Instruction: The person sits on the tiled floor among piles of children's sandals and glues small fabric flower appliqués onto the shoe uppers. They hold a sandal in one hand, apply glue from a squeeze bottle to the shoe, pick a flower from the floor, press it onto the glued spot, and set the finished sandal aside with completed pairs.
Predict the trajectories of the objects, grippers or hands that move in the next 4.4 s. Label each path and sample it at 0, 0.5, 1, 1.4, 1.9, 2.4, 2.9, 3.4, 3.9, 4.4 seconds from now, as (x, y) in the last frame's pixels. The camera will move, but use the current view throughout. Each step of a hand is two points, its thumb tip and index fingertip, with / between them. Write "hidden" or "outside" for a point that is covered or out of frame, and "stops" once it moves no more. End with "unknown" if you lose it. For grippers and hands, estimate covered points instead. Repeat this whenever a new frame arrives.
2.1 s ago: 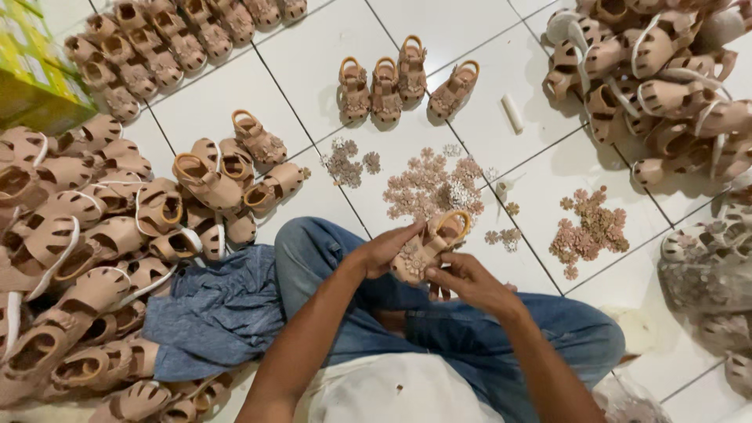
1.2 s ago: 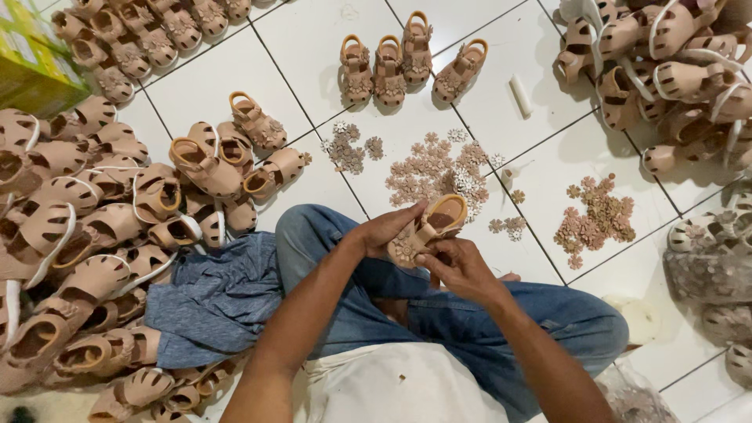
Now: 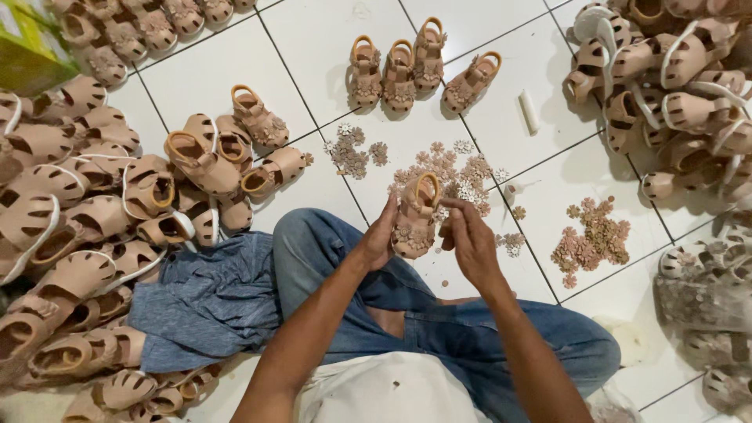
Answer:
tan child's sandal with flowers: (416, 216) (414, 211) (477, 38) outside stops
tan child's sandal with white sole: (734, 141) (734, 141) (734, 141) (734, 141) (749, 143) (698, 163) (468, 234) (430, 260) (413, 245) (405, 233)
left hand: (391, 197)/(425, 205) (383, 199)/(415, 208) (381, 198)/(413, 212) (379, 197)/(408, 213) (374, 181)/(415, 203) (371, 186)/(399, 208) (453, 197)/(496, 220) (423, 222)/(465, 251) (402, 217)/(443, 237) (392, 211)/(421, 216)
right hand: (449, 213)/(441, 202) (420, 211)/(427, 207) (469, 189)/(470, 174) (613, 199)/(614, 191) outside (729, 160)/outside (504, 261)/(517, 227) (455, 268)/(447, 239) (497, 225)/(507, 216) (506, 189)/(518, 189)

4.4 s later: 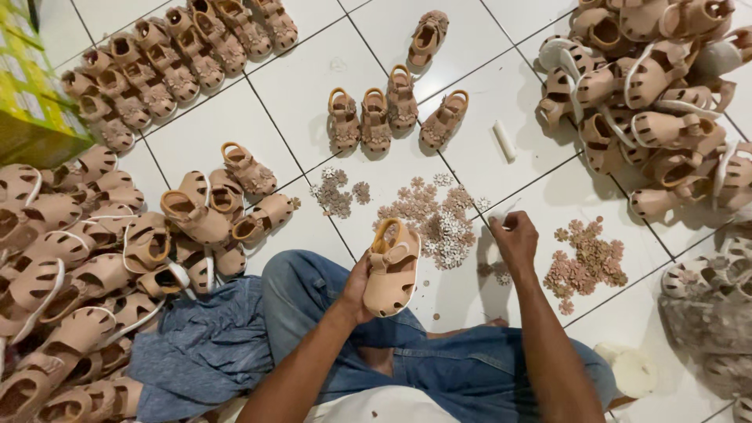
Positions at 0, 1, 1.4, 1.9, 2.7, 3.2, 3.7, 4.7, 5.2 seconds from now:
tan child's sandal with white sole: (391, 268) (422, 268) (423, 269) (426, 269) (425, 271) (427, 273) (428, 274) (424, 274) (398, 269)
white glue squeeze bottle: (497, 222) (472, 305) (469, 306) (475, 306) (475, 309) (476, 316) (473, 313) (470, 310) (533, 231)
left hand: (373, 248)/(402, 251) (402, 254)/(429, 255) (401, 254)/(429, 255) (406, 256)/(432, 258) (406, 258)/(428, 258) (412, 260)/(433, 261) (411, 261)/(433, 262) (409, 261)/(429, 259) (387, 253)/(409, 254)
right hand: (488, 218)/(502, 216) (474, 313)/(483, 300) (469, 313)/(477, 298) (475, 315)/(482, 299) (474, 320)/(483, 302) (475, 322)/(487, 307) (473, 321)/(483, 305) (470, 319)/(479, 301) (526, 237)/(535, 227)

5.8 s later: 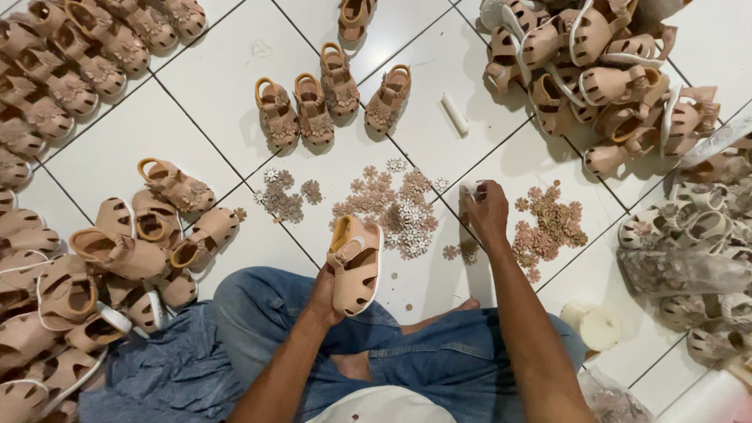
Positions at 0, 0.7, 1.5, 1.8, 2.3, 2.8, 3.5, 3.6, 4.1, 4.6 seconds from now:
tan child's sandal with white sole: (355, 266) (351, 271) (356, 273) (359, 272) (353, 270) (367, 273) (368, 284) (368, 285) (372, 285) (370, 320)
small fabric flower appliqué: (442, 184) (442, 184) (442, 184) (442, 184) (427, 205) (404, 267) (369, 276) (369, 276) (375, 272) (383, 315)
left hand: (343, 252)/(363, 249) (338, 258)/(360, 255) (341, 259)/(364, 259) (344, 258)/(366, 256) (338, 259)/(359, 255) (351, 259)/(377, 258) (349, 264)/(377, 261) (350, 264)/(378, 261) (357, 265)/(379, 260) (377, 279)/(395, 286)
right hand: (463, 191)/(476, 189) (424, 209)/(430, 205) (450, 221)/(456, 223) (442, 210)/(444, 199) (434, 203)/(430, 195) (417, 269)/(413, 258) (376, 277)/(379, 281) (377, 277)/(381, 281) (380, 273)/(386, 280) (390, 322)/(383, 304)

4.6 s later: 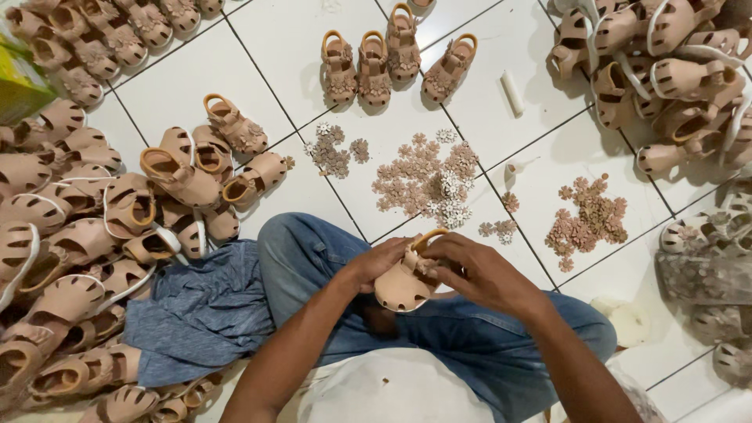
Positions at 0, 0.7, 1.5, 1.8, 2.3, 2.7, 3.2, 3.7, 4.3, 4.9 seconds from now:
tan child's sandal with white sole: (407, 275) (409, 283) (406, 281) (405, 269) (397, 209) (403, 203) (408, 210) stops
white glue squeeze bottle: (511, 172) (511, 172) (511, 172) (511, 172) (516, 170) (515, 234) (469, 285) stops
small fabric flower appliqué: (425, 267) (434, 282) (427, 279) (426, 264) hidden hidden hidden hidden hidden hidden
left hand: (415, 240)/(430, 252) (421, 246)/(433, 258) (417, 246)/(441, 271) (409, 232)/(430, 257) (371, 188)/(410, 195) (372, 187)/(408, 188) (378, 198)/(408, 191) (378, 200)/(406, 191) (379, 200)/(412, 195) (384, 199)/(422, 199)
right hand: (432, 274)/(426, 258) (438, 299)/(429, 267) (433, 283)/(428, 271) (444, 275)/(434, 253) (508, 167)/(522, 162) (513, 245)/(513, 230) (471, 295)/(477, 274) (468, 295)/(474, 273) (470, 297)/(476, 277) (476, 297)/(482, 278)

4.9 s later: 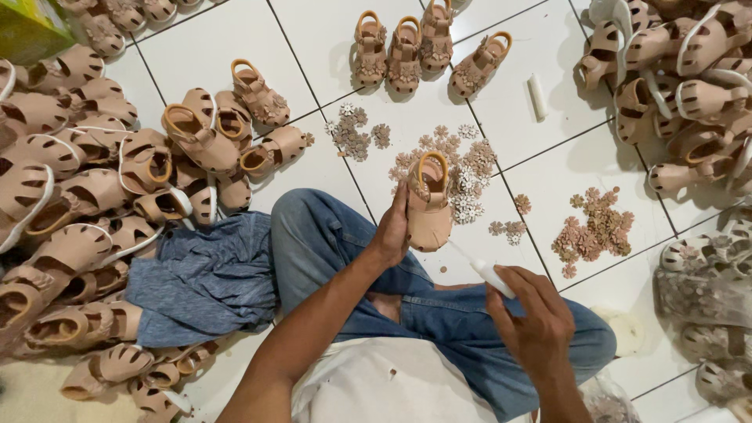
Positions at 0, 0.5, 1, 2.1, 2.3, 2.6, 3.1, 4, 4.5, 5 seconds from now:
tan child's sandal with white sole: (429, 202) (430, 203) (429, 205) (422, 202) (410, 198) (404, 196) (399, 191) (408, 200) (429, 206) (432, 208)
white glue squeeze bottle: (492, 277) (486, 277) (485, 277) (511, 264) (556, 214) (539, 179) (533, 175) stops
small fabric flower appliqué: hidden hidden hidden hidden hidden hidden hidden (477, 208) (454, 241) (436, 242)
left hand: (404, 185)/(442, 190) (403, 186)/(430, 195) (401, 188)/(433, 189) (395, 185)/(426, 188) (383, 182)/(415, 183) (378, 180)/(410, 185) (374, 174)/(405, 180) (382, 182)/(419, 193) (401, 190)/(432, 192) (404, 189)/(436, 193)
right hand: (494, 287)/(503, 268) (486, 288)/(495, 268) (485, 288)/(494, 267) (508, 275)/(520, 256) (552, 222)/(557, 215) (529, 178)/(540, 181) (528, 182)/(536, 180) (487, 207)/(479, 206) (465, 245)/(463, 246) (446, 241)/(447, 243)

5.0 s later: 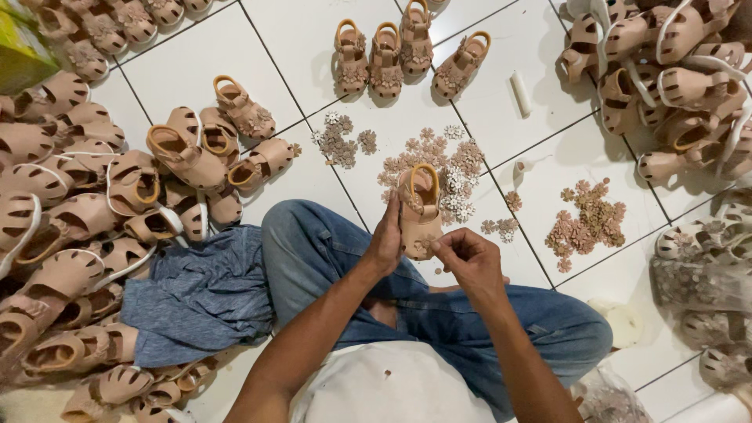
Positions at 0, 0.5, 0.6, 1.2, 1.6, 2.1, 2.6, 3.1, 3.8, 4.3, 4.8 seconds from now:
tan child's sandal with white sole: (421, 211) (422, 213) (422, 213) (420, 212) (419, 213) (421, 214) (421, 213) (422, 215) (429, 229) (434, 238) (438, 241)
small fabric flower appliqué: (425, 246) (426, 245) (426, 245) (427, 246) (434, 251) (426, 246) (426, 245) (427, 246) (423, 261) (424, 268) (424, 269)
left hand: (392, 194)/(424, 195) (393, 197)/(423, 196) (392, 197)/(423, 195) (391, 197)/(422, 198) (391, 198)/(422, 201) (391, 199)/(418, 194) (391, 198)/(418, 196) (393, 198)/(424, 200) (408, 201)/(441, 215) (417, 208)/(445, 220) (425, 210)/(451, 229)
right hand: (435, 244)/(436, 246) (435, 244)/(436, 244) (435, 243)/(436, 245) (436, 248)/(437, 248) (442, 256)/(447, 253) (435, 247)/(437, 247) (435, 246)/(437, 247) (436, 244)/(437, 247) (440, 250)/(441, 232) (423, 267)/(426, 272) (432, 275)/(431, 274)

